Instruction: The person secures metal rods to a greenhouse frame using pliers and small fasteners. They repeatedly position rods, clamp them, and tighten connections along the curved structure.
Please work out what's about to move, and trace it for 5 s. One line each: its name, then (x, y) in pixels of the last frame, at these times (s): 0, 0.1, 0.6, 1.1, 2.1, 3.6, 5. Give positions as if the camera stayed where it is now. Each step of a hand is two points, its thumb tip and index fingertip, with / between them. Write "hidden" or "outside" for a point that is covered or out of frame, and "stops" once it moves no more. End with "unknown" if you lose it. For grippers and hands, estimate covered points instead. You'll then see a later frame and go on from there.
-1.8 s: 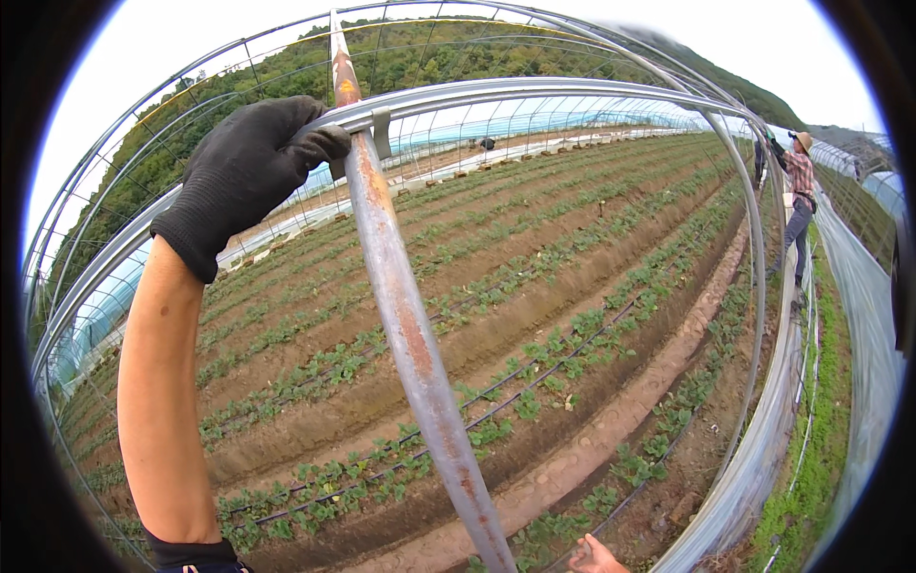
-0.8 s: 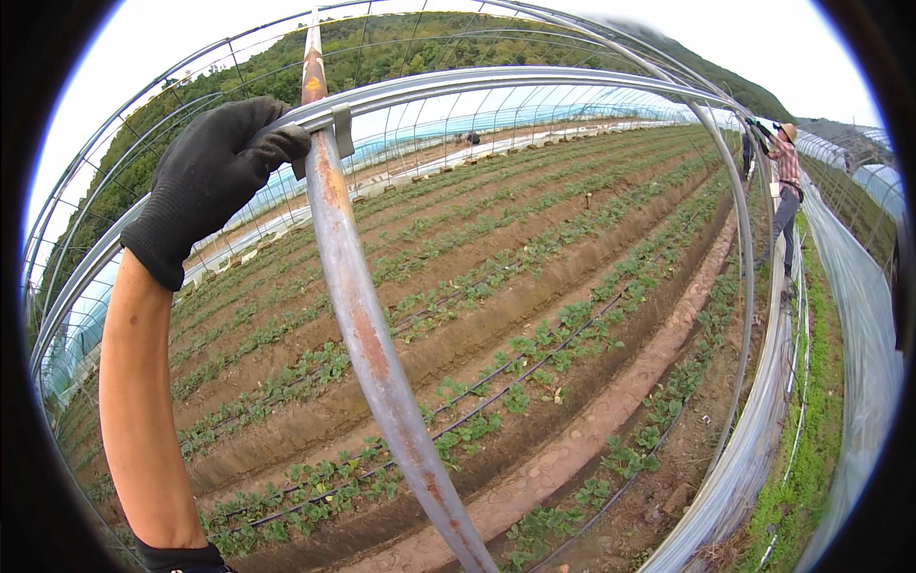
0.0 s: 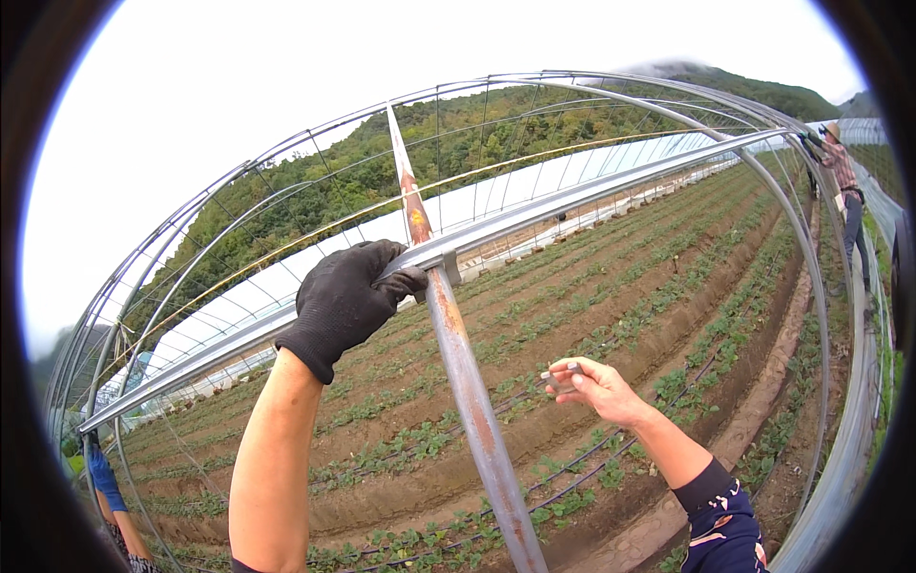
small metal clip: (561, 375) (531, 319) hidden hidden (474, 262) hidden hidden
long silver channel rail: (501, 223) (500, 224) (503, 225) (499, 226) (504, 226) (514, 210) hidden
left hand: (424, 275)/(408, 270) (424, 276)/(405, 257) (418, 273)/(395, 256) (427, 279)/(393, 253) (426, 275)/(417, 247) (399, 273)/(415, 241) unknown
right hand: (570, 375)/(551, 368) (541, 315)/(522, 306) (459, 266)/(443, 258) (460, 257)/(445, 249) (461, 258)/(456, 246) (436, 276)/(427, 251) outside

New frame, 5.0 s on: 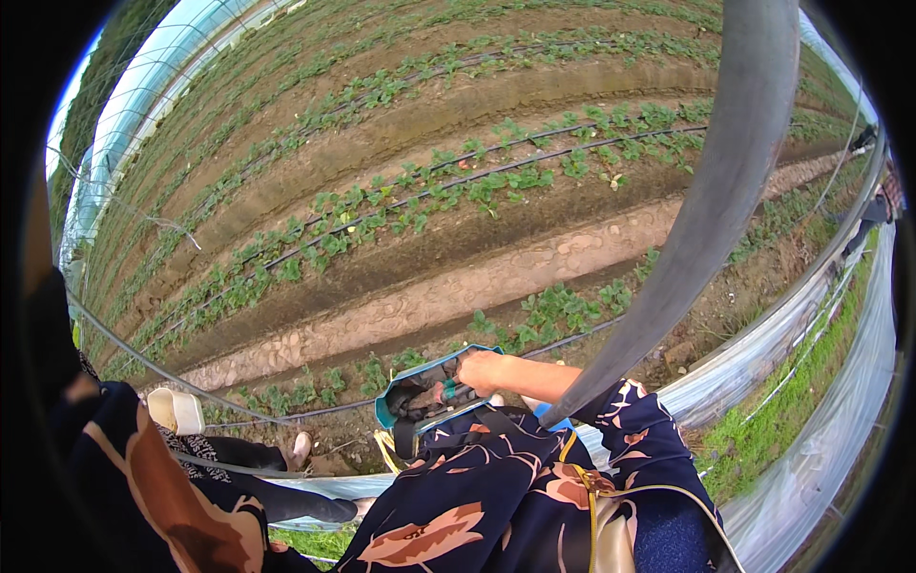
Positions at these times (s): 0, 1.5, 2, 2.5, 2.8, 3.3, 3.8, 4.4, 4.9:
right hand: (476, 391)/(468, 381) (461, 394)/(476, 382) (451, 373)/(453, 365) (461, 351)/(458, 337) (468, 353)/(462, 335) (600, 215)/(573, 215) unknown

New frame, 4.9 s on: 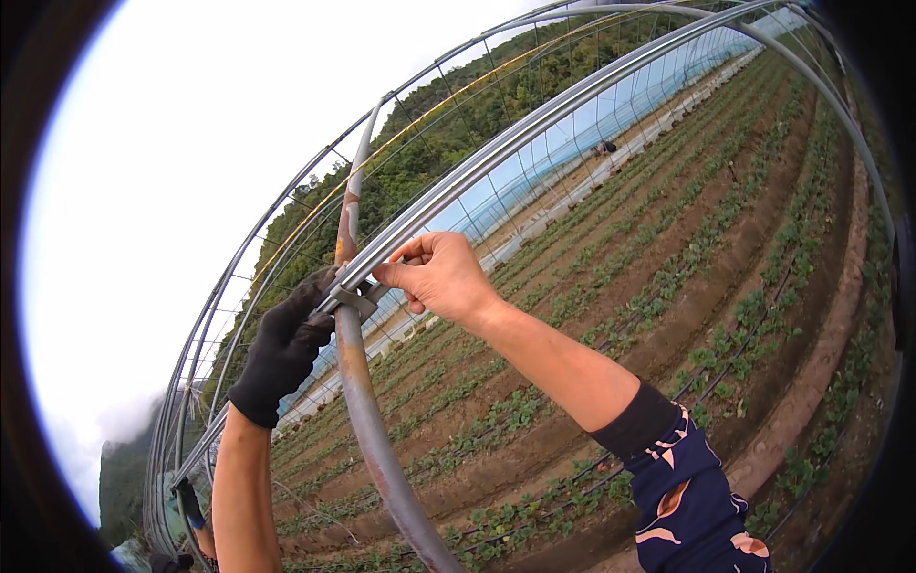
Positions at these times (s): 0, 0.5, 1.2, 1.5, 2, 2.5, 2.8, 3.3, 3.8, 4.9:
grey metal wedge: (378, 289) (373, 290) (380, 290) (386, 282) (389, 282) (381, 297) (389, 287) (385, 352) (386, 302) (396, 297)
left hand: (328, 314)/(337, 276) (329, 314)/(338, 273) (337, 309)/(344, 278) (336, 310)/(342, 280) (343, 305)/(348, 272) (340, 308)/(350, 268) (344, 304)/(354, 266) (335, 306)/(341, 269) (328, 310)/(335, 275) (342, 274)/(358, 282)
right hand: (369, 269)/(389, 270) (362, 277)/(375, 282) (367, 279)/(379, 277) (406, 234)/(397, 253) (388, 248)/(355, 260) (389, 268)/(348, 272) (394, 264)/(354, 280) (396, 316)/(365, 332) (355, 303)/(350, 294) (364, 293)/(365, 279)

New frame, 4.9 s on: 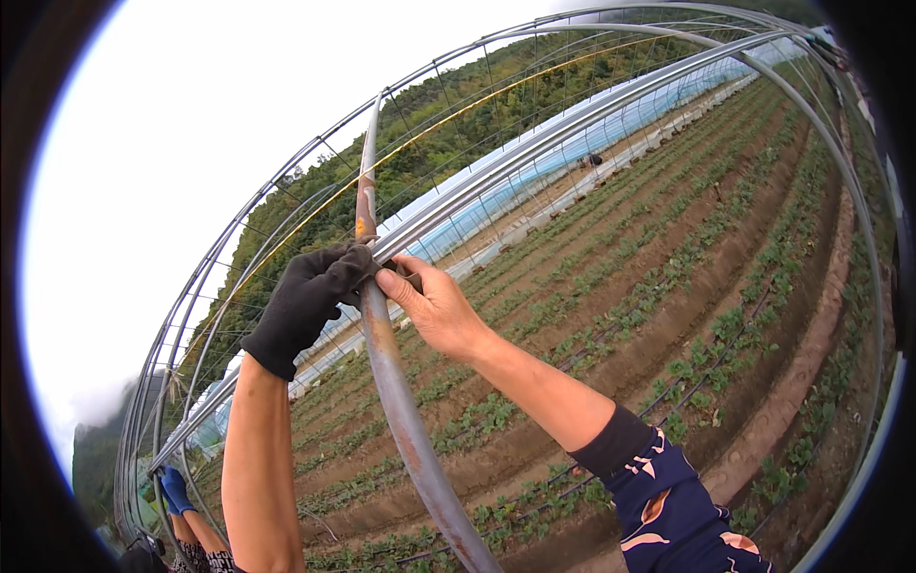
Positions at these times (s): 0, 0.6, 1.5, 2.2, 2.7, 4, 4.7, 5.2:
grey metal wedge: (409, 282) (427, 247) (449, 269) (422, 220) (430, 216) (411, 243) stops
long silver channel rail: (429, 215) (447, 203) (451, 202) (478, 175) (392, 243) (492, 175) stops
left hand: (361, 254)/(372, 264) (369, 254)/(381, 258) (380, 246)/(389, 247) (380, 234)/(396, 243) (376, 278)/(393, 256) (381, 287)/(382, 252) (390, 278)/(398, 247) (387, 278)/(401, 253)
right hand: (380, 275)/(377, 263) (385, 226)/(399, 264) (402, 269)/(419, 266) (406, 259)/(401, 238) (415, 252)/(409, 220) (412, 263)/(398, 237) (414, 261)/(403, 234) (402, 266)/(402, 235)

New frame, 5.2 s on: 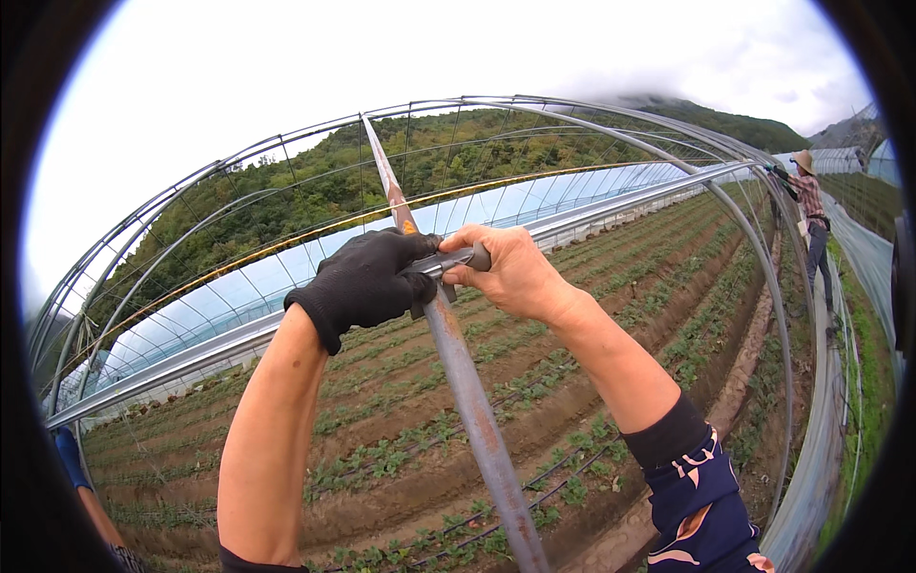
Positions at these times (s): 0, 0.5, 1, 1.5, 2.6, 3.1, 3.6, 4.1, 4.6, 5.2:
grey metal wedge: (458, 259) (459, 258) (458, 258) (511, 320) (428, 308) (432, 309) (449, 312) (469, 322) (472, 307) (462, 291)
long silver channel rail: (544, 226) (548, 228) (538, 227) (480, 241) (467, 236) (470, 236) (462, 253) (459, 250) stops
left hand: (427, 286)/(436, 269) (419, 293)/(430, 254) (413, 288)/(438, 245) (368, 290)/(398, 255) (384, 289)/(398, 248) (403, 289)/(397, 250) (399, 292)/(414, 251) (392, 292)/(408, 256) (379, 290)/(399, 246) (377, 291)/(402, 250)
right hand: (443, 280)/(448, 253) (444, 276)/(445, 253) (442, 276)/(455, 220) (482, 325)/(488, 321) (403, 308)/(397, 271) (409, 308)/(400, 288) (420, 310)/(409, 277) (467, 288)/(445, 306) (474, 278)/(445, 291) (453, 274)/(430, 280)

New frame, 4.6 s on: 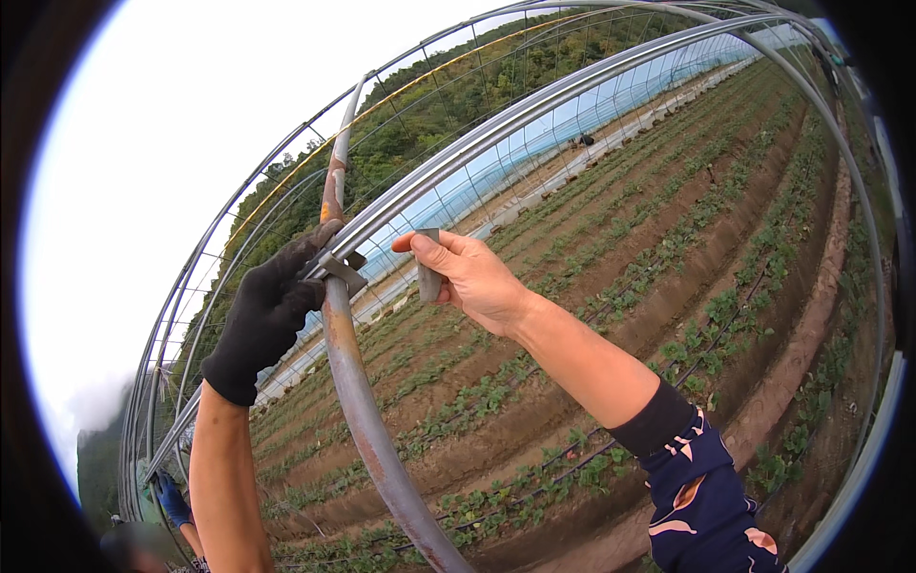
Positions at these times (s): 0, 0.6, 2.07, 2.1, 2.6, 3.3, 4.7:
grey metal wedge: (428, 266) (401, 256) (399, 250) (404, 254) (394, 241) (371, 256) (369, 245)
long silver channel rail: (394, 201) (399, 198) (395, 197) (395, 198) (391, 198) (391, 197) (390, 181)
left hand: (314, 284)/(328, 228) (311, 286)/(332, 231) (323, 280)/(327, 234) (325, 279)/(328, 233) (316, 278)/(325, 234) (312, 281)/(326, 238) (310, 283)/(312, 243)
right hand: (414, 235)/(395, 257) (371, 246)/(367, 253) (376, 240)/(363, 246) (385, 229)/(368, 239) (396, 226)/(390, 215) (360, 257)/(361, 252) (359, 238)/(356, 247)

